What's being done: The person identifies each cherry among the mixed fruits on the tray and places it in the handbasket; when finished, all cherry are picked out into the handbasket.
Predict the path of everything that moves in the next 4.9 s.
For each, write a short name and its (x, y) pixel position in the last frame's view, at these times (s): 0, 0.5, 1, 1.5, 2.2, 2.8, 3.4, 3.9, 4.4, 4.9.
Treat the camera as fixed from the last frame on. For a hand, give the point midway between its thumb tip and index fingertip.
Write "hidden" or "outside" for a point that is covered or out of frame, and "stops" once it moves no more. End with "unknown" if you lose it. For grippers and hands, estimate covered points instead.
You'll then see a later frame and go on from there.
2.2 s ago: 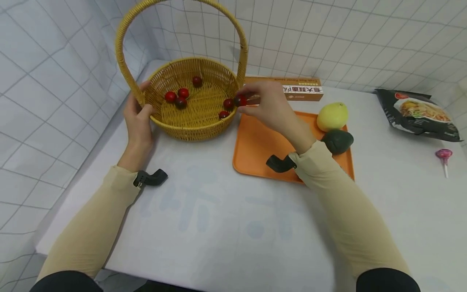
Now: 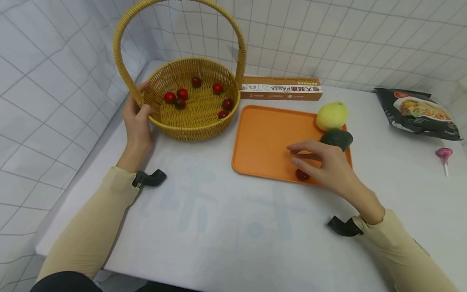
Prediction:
red cherry: (302, 174) (302, 174) (302, 172) (300, 173) (297, 171) (273, 146) (231, 121) (206, 117) (208, 110) (208, 110)
right hand: (283, 156) (287, 169) (291, 173) (290, 174) (285, 173) (264, 148) (220, 123) (195, 118) (212, 119) (256, 138)

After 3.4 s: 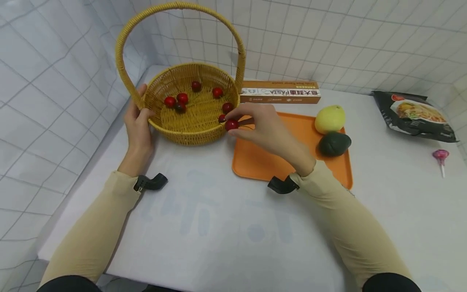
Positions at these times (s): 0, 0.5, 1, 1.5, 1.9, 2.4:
red cherry: (231, 125) (207, 121) (209, 115) stops
right hand: (220, 127) (196, 122) (213, 123) (256, 141) (310, 135) (373, 140)

